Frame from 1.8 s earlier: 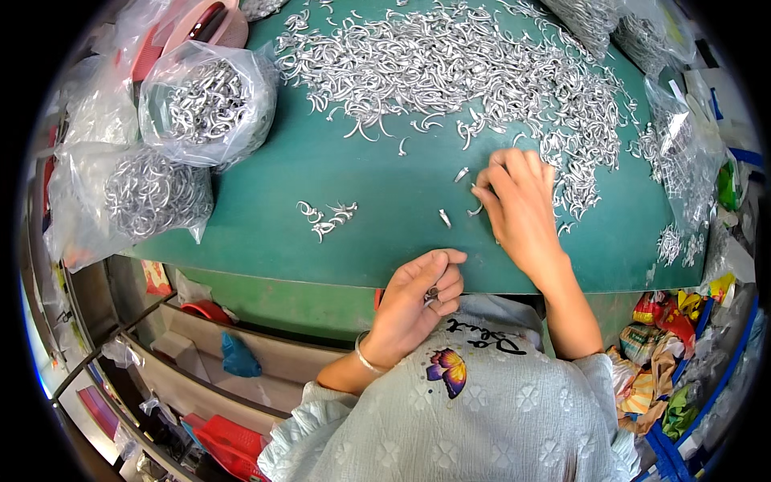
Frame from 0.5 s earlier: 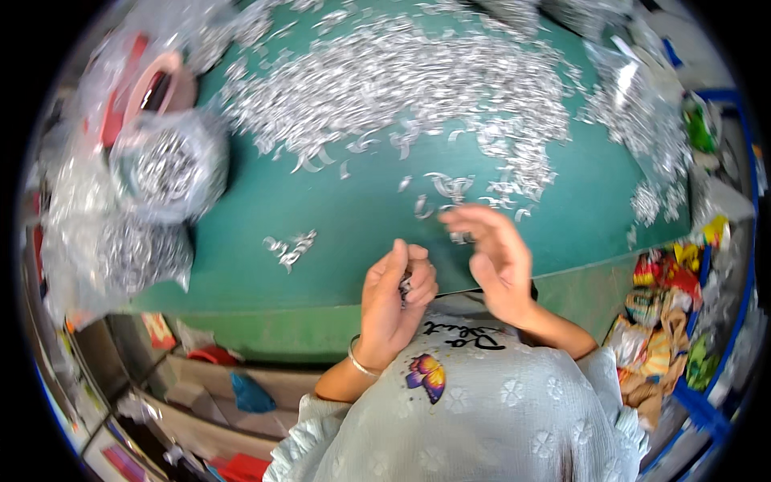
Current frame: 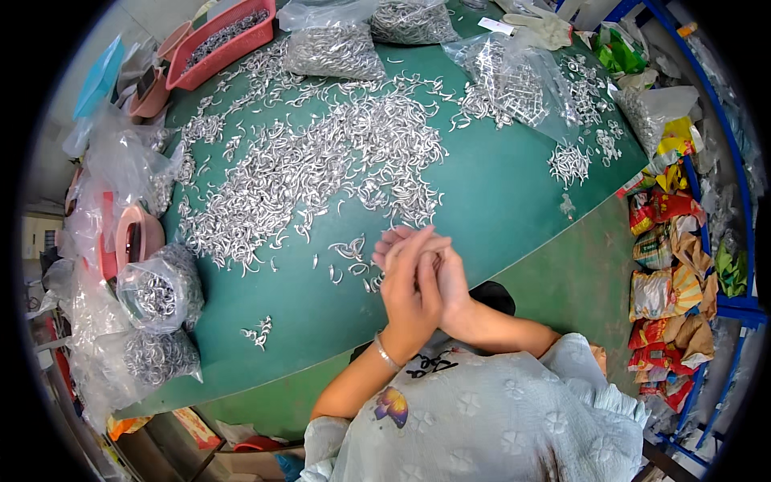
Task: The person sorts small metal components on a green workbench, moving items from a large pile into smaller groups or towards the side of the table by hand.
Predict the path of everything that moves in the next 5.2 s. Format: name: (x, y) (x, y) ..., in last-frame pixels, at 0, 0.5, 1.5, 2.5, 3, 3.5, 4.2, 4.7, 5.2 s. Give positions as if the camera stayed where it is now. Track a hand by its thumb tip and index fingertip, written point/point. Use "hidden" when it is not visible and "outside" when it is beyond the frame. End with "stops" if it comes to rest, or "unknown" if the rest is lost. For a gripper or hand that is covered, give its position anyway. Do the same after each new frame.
handful of small silver metal parts: (395, 307) (460, 270) (522, 197) stops
large clump of curved silver parts: hidden hidden (357, 201) (324, 245) stops
small bunch of curved silver hooks: hidden hidden hidden hidden (395, 281) (390, 285) (382, 291) (391, 295) (391, 294)
left hand: (420, 260)/(427, 231) (441, 266)/(458, 249) (388, 243)/(392, 216) (373, 287)/(375, 267) (394, 289)/(393, 273) (368, 299)/(356, 274) (389, 300)/(373, 279) (388, 300)/(385, 286) (387, 299)/(387, 283)
right hand: (420, 234)/(395, 228) (444, 232)/(437, 236) (450, 223)/(447, 205) (415, 269)/(409, 259) (438, 234)/(435, 218) (404, 293)/(400, 282) (419, 256)/(410, 243) (486, 237)/(490, 220) (454, 230)/(455, 206)

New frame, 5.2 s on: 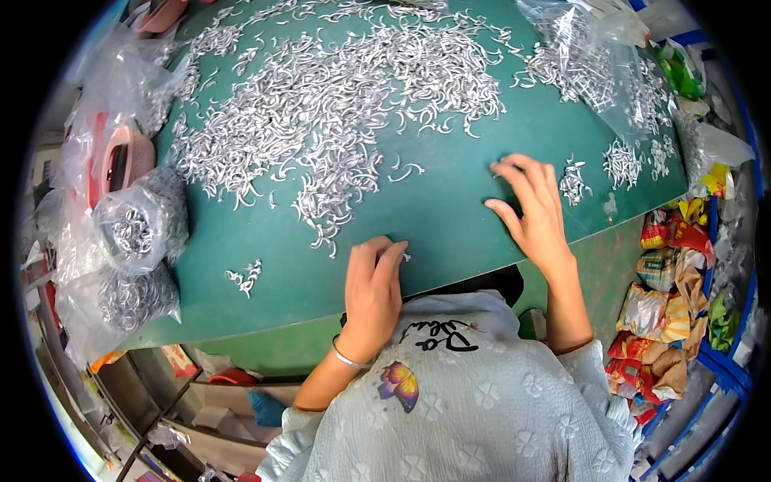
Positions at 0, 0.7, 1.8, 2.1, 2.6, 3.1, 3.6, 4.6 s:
small bunch of curved silver hooks: (405, 255) (394, 261) (404, 255) (405, 256) (407, 257) (384, 260) stops
left hand: (398, 260)/(403, 242) (396, 272)/(403, 247) (415, 270)/(425, 250) (416, 270)/(435, 232) (409, 276)/(429, 260) (405, 275)/(413, 259) (394, 285)/(412, 263) (400, 273)/(410, 246)
right hand: (490, 198)/(498, 172) (464, 183)/(461, 166) (446, 196)/(440, 187) (455, 184)/(461, 171) (626, 151)/(631, 156) (413, 144)/(409, 98) (451, 187)/(449, 170) (441, 210)/(435, 190)

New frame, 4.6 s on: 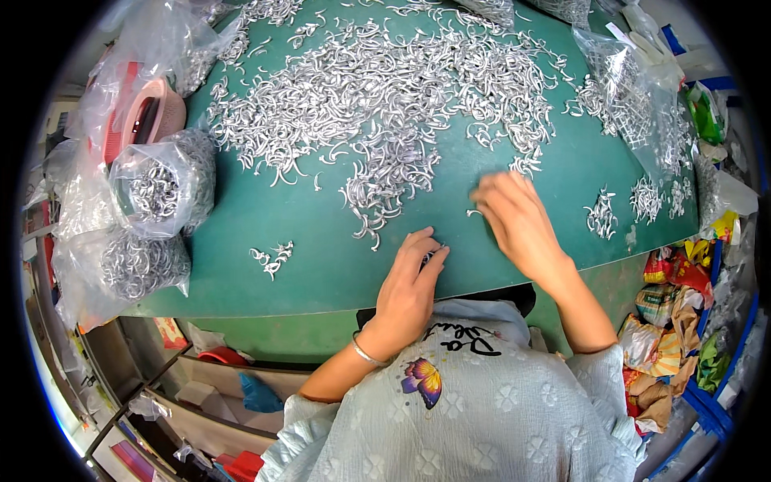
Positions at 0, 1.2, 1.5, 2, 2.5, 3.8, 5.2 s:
left hand: (431, 273)/(447, 249) (427, 267)/(443, 253) (436, 268)/(444, 244) (455, 269)/(454, 238) (451, 271)/(449, 242) (433, 267)/(442, 244) (437, 267)/(446, 235)
right hand: (480, 218)/(478, 198) (519, 206)/(521, 196) (476, 262)/(473, 249) (496, 190)/(500, 183) (479, 246)/(481, 237) (514, 211)/(521, 198) (601, 214)/(609, 205)

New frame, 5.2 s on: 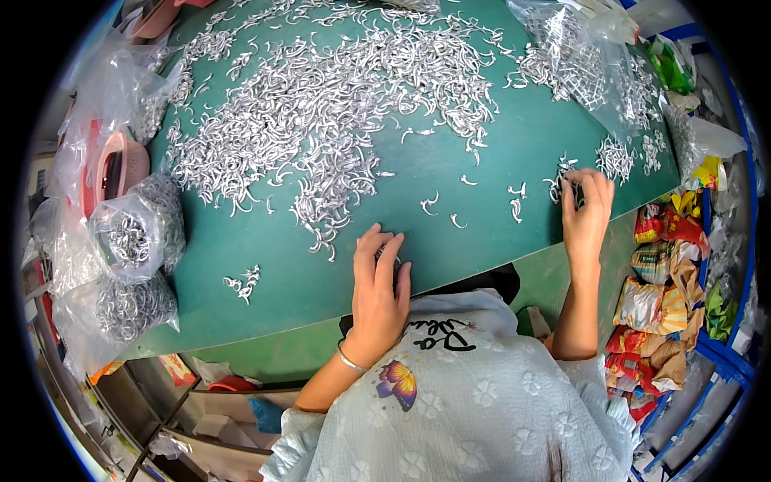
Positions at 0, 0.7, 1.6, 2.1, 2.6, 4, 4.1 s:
small bunch of curved silver hooks: (387, 257) hidden hidden (401, 243) hidden (382, 253) (382, 253)
left hand: (402, 267)/(401, 235) (449, 254)/(446, 204) (431, 255)/(432, 235) (411, 259)/(417, 245) (400, 260)/(407, 242) unknown
right hand: (566, 183)/(572, 173) (472, 162)/(478, 152) (444, 189)/(450, 164) (446, 219)/(451, 206) (432, 220)/(432, 203) (488, 144)/(485, 128) (486, 150)/(485, 132)

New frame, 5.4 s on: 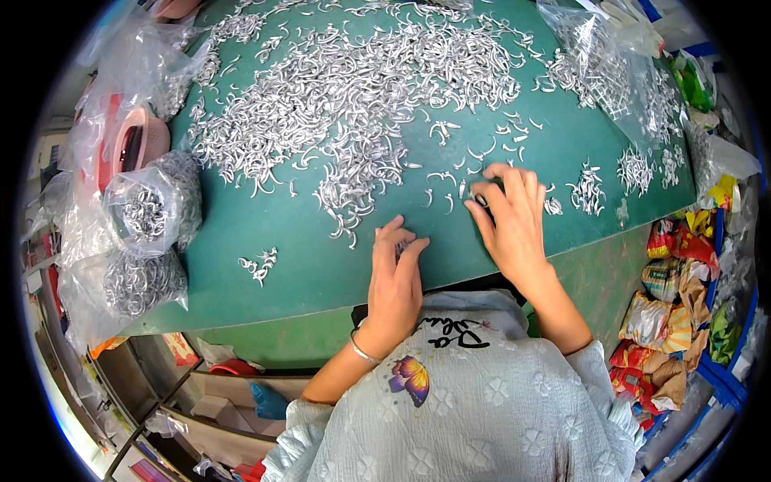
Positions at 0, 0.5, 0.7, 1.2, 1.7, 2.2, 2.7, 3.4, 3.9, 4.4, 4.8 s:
small bunch of curved silver hooks: (401, 247) (408, 249) (410, 250) (417, 252) (419, 249) (411, 247) (407, 246) (388, 245) (405, 250) (420, 255) (422, 256)
curved silver metal hook: (449, 204) (449, 204) (443, 243) (429, 256) hidden hidden hidden hidden hidden hidden hidden
tapered silver metal piece: hidden (461, 189) (461, 189) (461, 189) (464, 193) (460, 243) hidden hidden hidden hidden hidden
right hand: (473, 209)/(478, 190) (471, 229)/(473, 216) (447, 248)/(450, 236) (446, 240)/(445, 228) (465, 210)/(468, 187) (456, 190)/(456, 173) (453, 252)/(455, 226) (483, 214)/(491, 189) (488, 225)/(483, 205) (460, 243)/(463, 219) (495, 197)/(491, 175)

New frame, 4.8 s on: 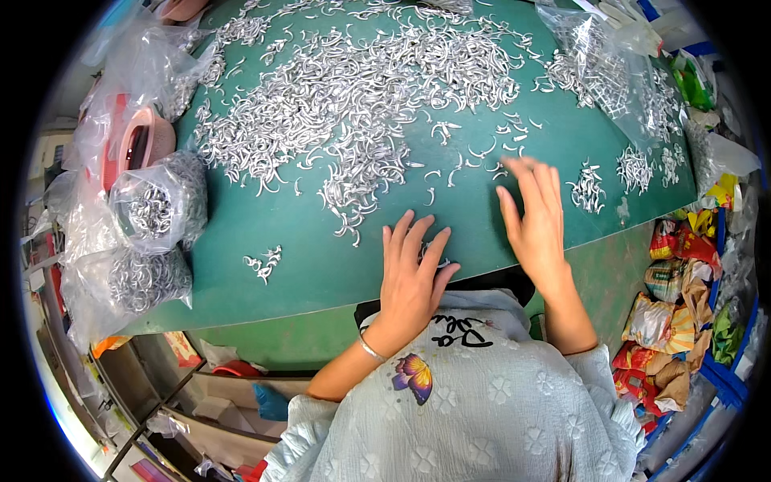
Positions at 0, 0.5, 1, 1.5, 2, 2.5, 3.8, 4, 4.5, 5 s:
curved silver metal hook: hidden hidden hidden hidden hidden hidden (535, 146) (515, 179) (491, 209) (491, 209)
left hand: (450, 266)/(448, 233) (439, 259)/(442, 248) (438, 259)/(441, 240) (437, 259)/(441, 238) (435, 257)/(440, 237) (434, 256)/(439, 238) (430, 258)/(439, 241) (430, 258)/(437, 239) stops
right hand: (501, 196)/(497, 174) (495, 194)/(503, 168) (500, 215)/(501, 198) (487, 231)/(487, 218) (528, 200)/(539, 191) (515, 163)/(521, 156) (533, 158)/(540, 146) (514, 194)/(516, 181) (519, 150)/(521, 130) (517, 197)/(518, 190)

